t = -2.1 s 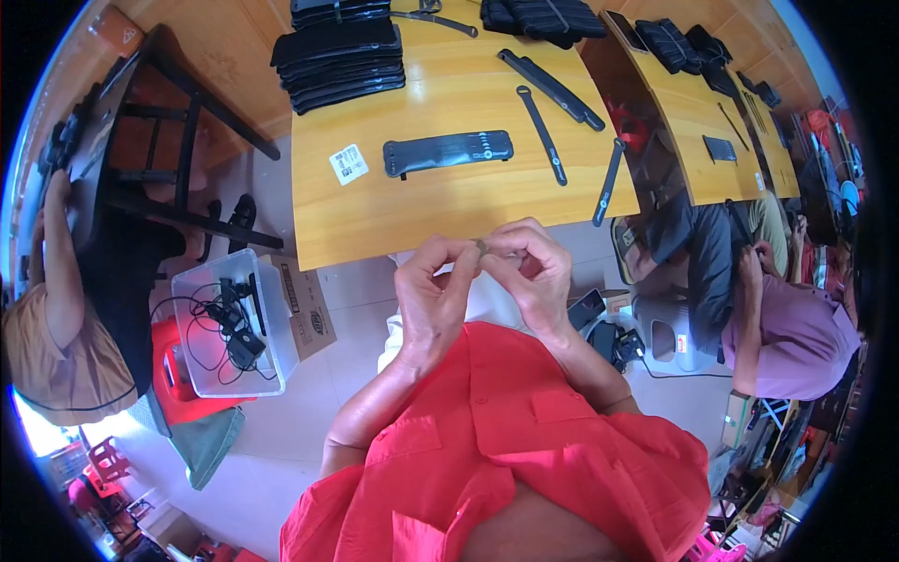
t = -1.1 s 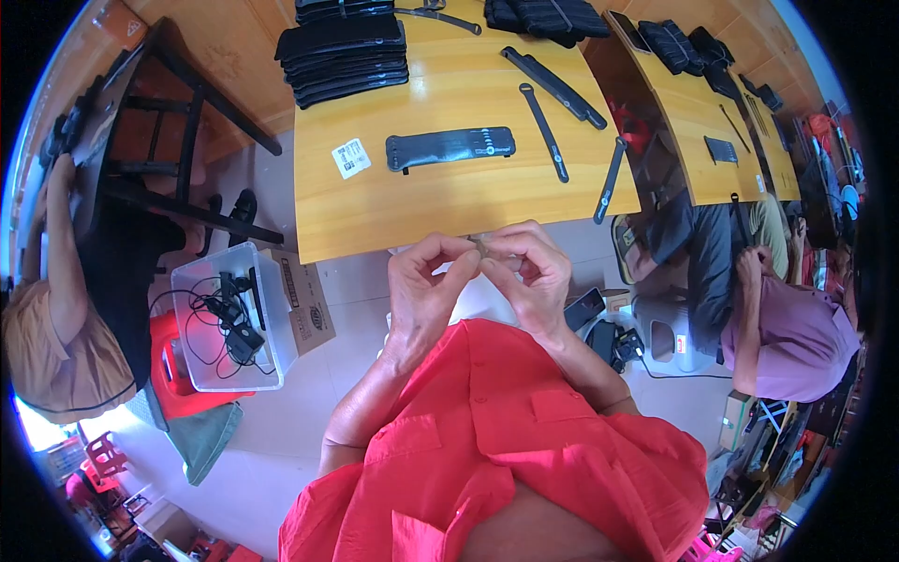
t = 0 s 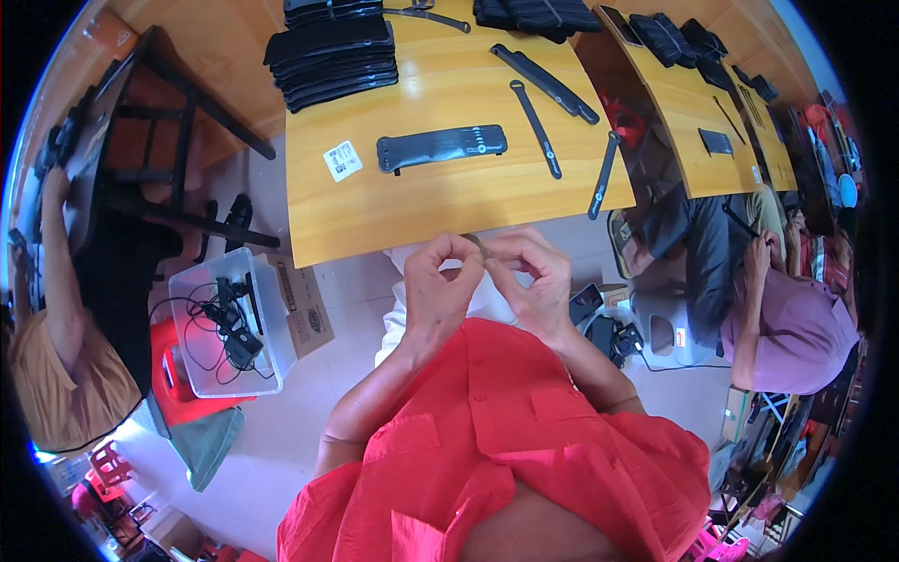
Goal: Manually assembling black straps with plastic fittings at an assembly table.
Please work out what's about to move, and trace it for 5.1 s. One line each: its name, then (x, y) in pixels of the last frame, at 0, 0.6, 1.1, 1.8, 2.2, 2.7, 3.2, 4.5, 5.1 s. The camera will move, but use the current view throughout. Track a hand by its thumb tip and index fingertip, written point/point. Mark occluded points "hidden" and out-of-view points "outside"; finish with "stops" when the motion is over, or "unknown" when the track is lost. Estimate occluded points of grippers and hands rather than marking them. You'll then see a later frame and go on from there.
black hook-and-loop strap with white logo: (483, 251) (497, 258) (499, 268) (496, 264) (496, 261) (581, 230) (640, 208) (553, 269) (491, 265)
black hook-and-loop strap with white logo: (480, 251) (494, 258) (496, 268) (492, 263) (491, 262) (358, 231) (237, 206) (332, 178) (332, 178)
left hand: (475, 257)/(478, 258) (491, 262)/(492, 262) (491, 264)/(493, 264) (493, 257)/(484, 276) (481, 256)/(481, 283) (489, 259)/(491, 284) (182, 275)/(185, 299) (320, 230)/(337, 257) (467, 288)/(473, 278)
right hand: (490, 263)/(487, 248) (508, 262)/(503, 251) (507, 269)/(504, 258) (502, 259)/(500, 250) (505, 251)/(500, 248) (498, 246)/(505, 263) (711, 204)/(704, 233) (607, 253)/(603, 249) (549, 253)/(536, 235)

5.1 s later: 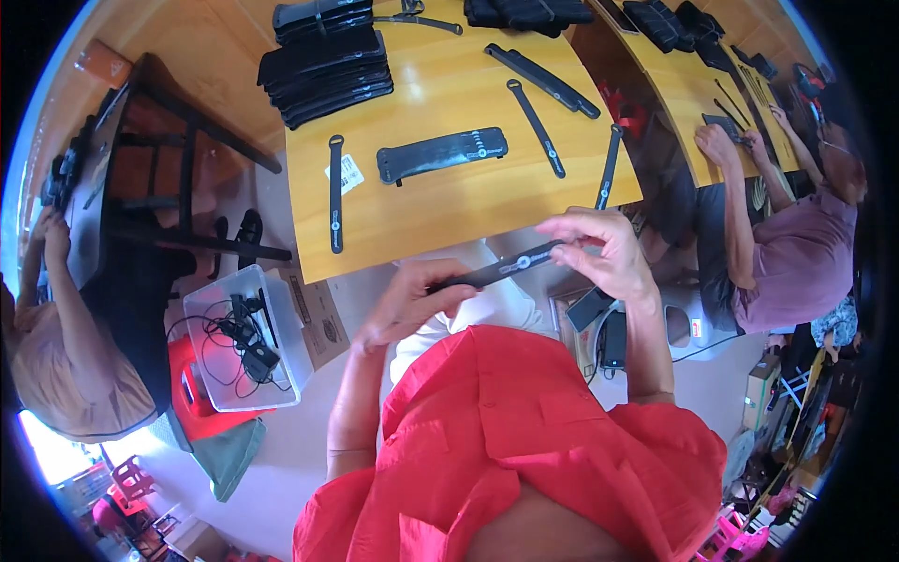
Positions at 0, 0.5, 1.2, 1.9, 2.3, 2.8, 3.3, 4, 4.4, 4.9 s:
black hook-and-loop strap with white logo: (497, 271) (462, 208) (451, 172) stops
left hand: (474, 296)/(480, 285) (397, 222)/(397, 218) (389, 186)/(385, 182) (383, 192)/(382, 187) (384, 193)/(382, 188) (386, 190)/(383, 188) (384, 189)/(381, 188) stops
right hand: (554, 256)/(540, 239) (530, 196)/(529, 191) (515, 157)/(516, 157) stops

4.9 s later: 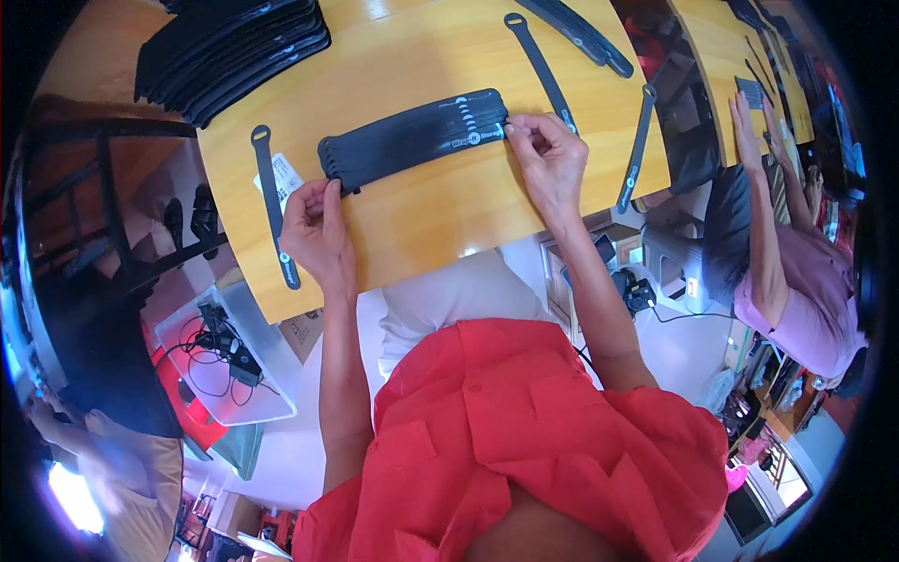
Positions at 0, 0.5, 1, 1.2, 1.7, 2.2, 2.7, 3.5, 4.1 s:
black hook-and-loop strap with white logo: (272, 207) (272, 207) (272, 207) (272, 207) (272, 207) (272, 207) (272, 207) (284, 195) (257, 225)
left hand: (332, 183)/(330, 185) (331, 176)/(329, 178) (332, 173)/(328, 174) (332, 172)/(327, 175) (331, 171)/(325, 175) (326, 167)/(323, 166) (430, 200)/(384, 150) (275, 128)/(245, 129) (223, 150)/(220, 151)
right hand: (512, 129)/(513, 123) (508, 121)/(509, 114) (507, 116)/(509, 112) (507, 117)/(509, 113) (509, 117)/(510, 114) (514, 110)/(511, 109) (449, 177)/(464, 119) (493, 164)/(493, 143) (492, 166)/(492, 152)

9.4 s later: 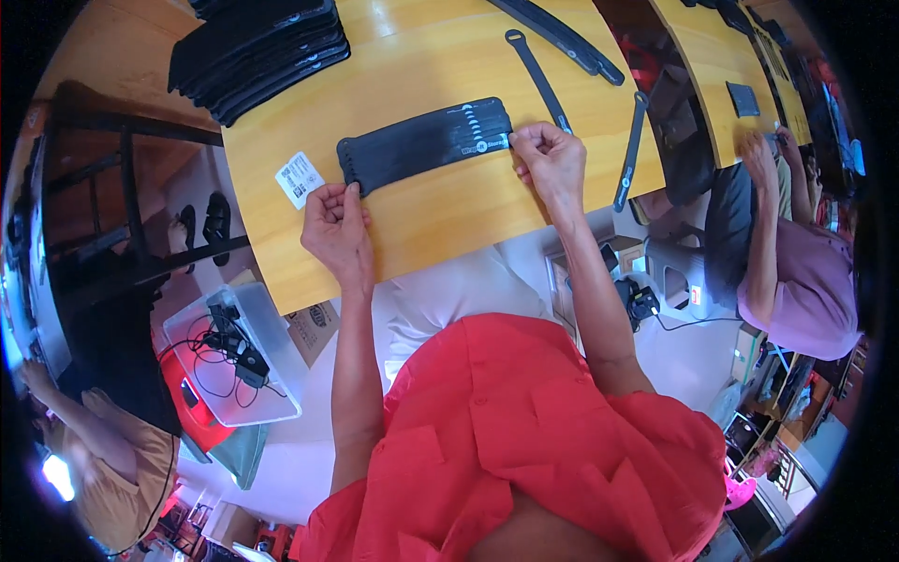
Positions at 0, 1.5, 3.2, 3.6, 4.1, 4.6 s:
black hook-and-loop strap with white logo: (542, 84) (542, 84) (527, 281) (468, 249) (438, 183) (438, 163)
left hand: (353, 186)/(347, 190) (352, 176)/(348, 181) (517, 312)/(516, 275) (399, 273)/(409, 271) (358, 206)/(359, 198) (356, 190)/(354, 187)
right hand: (515, 133)/(514, 143) (510, 124)/(512, 131) (574, 268)/(568, 255) (544, 224)/(537, 218) (521, 157)/(521, 159) (515, 140)/(515, 142)

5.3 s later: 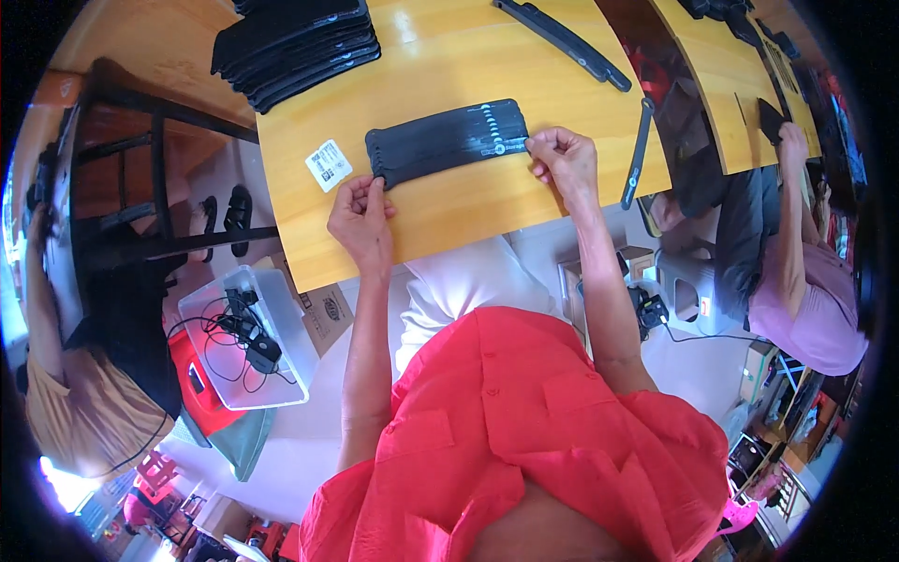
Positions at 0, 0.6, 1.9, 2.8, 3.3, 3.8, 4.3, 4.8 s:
black hook-and-loop strap with white logo: (455, 162) (456, 160) (456, 160) (453, 160) (460, 163) (462, 169) (469, 185) (469, 185)
left hand: (377, 179)/(375, 180) (377, 180)/(373, 181) (379, 178)/(375, 180) (379, 177)/(377, 180) (378, 176)/(377, 180) (377, 174)/(374, 178) (368, 172)/(368, 171) (517, 172)/(476, 115)
right hand: (529, 140)/(531, 146) (531, 140)/(529, 146) (532, 138)/(529, 145) (530, 137)/(529, 145) (529, 137)/(530, 142) (528, 135)/(528, 138) (532, 131)/(529, 133) (643, 182)/(666, 173)

